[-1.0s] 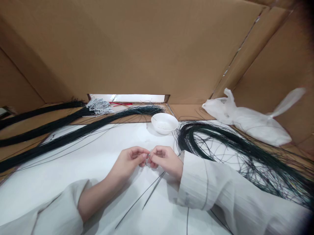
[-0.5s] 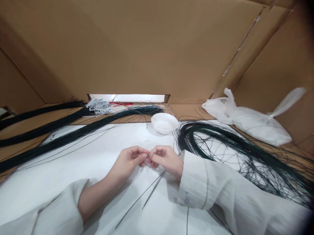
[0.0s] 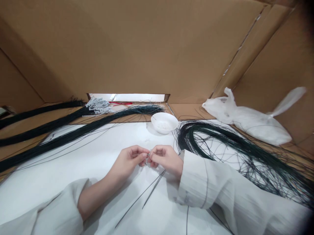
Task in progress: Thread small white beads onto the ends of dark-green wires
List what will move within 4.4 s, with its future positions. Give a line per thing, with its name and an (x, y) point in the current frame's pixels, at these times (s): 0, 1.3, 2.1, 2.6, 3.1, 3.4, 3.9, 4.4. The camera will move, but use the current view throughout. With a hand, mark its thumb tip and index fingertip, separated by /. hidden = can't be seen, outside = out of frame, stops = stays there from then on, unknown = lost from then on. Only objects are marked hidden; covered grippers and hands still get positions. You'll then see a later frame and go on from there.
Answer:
left hand: (149, 154)/(150, 155) (146, 155)/(151, 156) (144, 156)/(147, 152) (148, 154)/(147, 156) (144, 150)/(147, 154) (146, 149)/(147, 154) (149, 153)/(148, 157) (148, 153)/(147, 154)
right hand: (150, 159)/(151, 159) (150, 159)/(151, 159) (146, 159)/(146, 158) (146, 155)/(148, 155) (146, 154)/(148, 156) (147, 154)/(148, 156) (146, 154)/(148, 157) (148, 148)/(148, 157)

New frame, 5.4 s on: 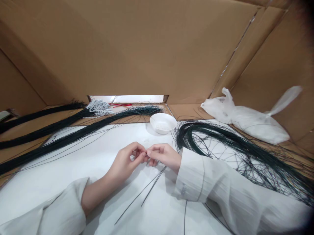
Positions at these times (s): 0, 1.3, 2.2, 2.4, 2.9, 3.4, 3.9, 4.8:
left hand: (146, 153)/(146, 155) (145, 154)/(146, 155) (142, 157)/(146, 157) (142, 157)/(145, 158) (142, 158)/(144, 158) (139, 152)/(141, 153) (139, 151)/(142, 152) (142, 153)/(142, 151)
right hand: (145, 152)/(145, 157) (145, 156)/(145, 156) (150, 155)/(148, 154) (149, 156)/(146, 153) (148, 157)/(145, 158) (156, 158)/(157, 155) (159, 152)/(156, 156) (161, 152)/(157, 154)

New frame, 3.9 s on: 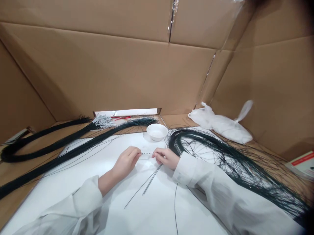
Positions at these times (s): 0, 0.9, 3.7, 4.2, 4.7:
dark-green wire with white beads: (147, 154) (148, 154) outside hidden hidden
right hand: (154, 154)/(152, 159) (156, 155)/(153, 157) (144, 105)/(146, 105) (151, 122)/(149, 120) (157, 173)/(156, 172)

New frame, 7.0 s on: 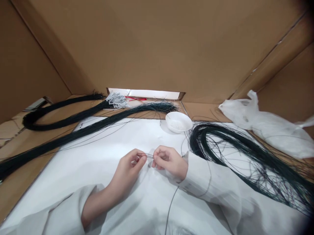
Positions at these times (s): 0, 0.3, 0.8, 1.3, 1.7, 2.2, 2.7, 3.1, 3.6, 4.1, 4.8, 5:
dark-green wire: (150, 155) (149, 154) (149, 158) (148, 158) (149, 160) (149, 159) (155, 149) (164, 131) (163, 135) stops
dark-green wire: (150, 157) (150, 163) (160, 165) stops
left hand: (147, 156)/(147, 160) (146, 159)/(146, 158) (145, 157)/(148, 157) (144, 158)/(149, 155) (145, 158)/(147, 161) (147, 160)/(149, 160) (149, 146)/(152, 146) (156, 135)/(161, 133) (160, 136)/(163, 137) (155, 137)/(158, 139) (159, 137)/(162, 136) (161, 137)/(165, 137)
right hand: (152, 157)/(154, 159) (153, 157)/(155, 159) (153, 160)/(151, 161) (154, 161)/(151, 160) (152, 162)/(150, 161) (152, 162)/(148, 162) (159, 153)/(156, 155) (167, 135)/(167, 136) stops

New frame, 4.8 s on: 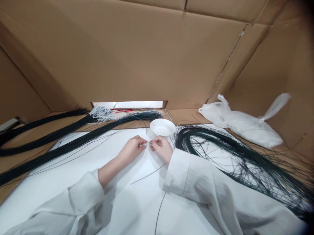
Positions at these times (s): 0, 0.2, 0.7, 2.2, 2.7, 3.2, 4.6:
dark-green wire: (149, 142) (149, 142) (149, 143) (149, 144) (149, 147) (155, 137) (150, 141)
left hand: (145, 145)/(149, 143) (147, 145)/(151, 144) (145, 145)/(149, 146) (143, 145)/(150, 146) (140, 146)/(147, 150) (152, 144)/(153, 147) (137, 155)/(139, 156)
right hand: (152, 142)/(152, 143) (152, 142)/(152, 143) (152, 142)/(152, 143) (152, 143)/(152, 144) (151, 147)/(151, 147) (157, 138)/(157, 139) (151, 144)/(153, 145)

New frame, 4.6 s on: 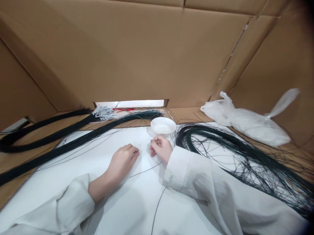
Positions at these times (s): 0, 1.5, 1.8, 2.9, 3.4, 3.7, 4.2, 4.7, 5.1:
dark-green wire: (150, 139) (141, 161) stops
left hand: (137, 153)/(139, 154) (139, 159)/(141, 161) stops
right hand: (151, 143)/(153, 143) (143, 163)/(143, 165) stops

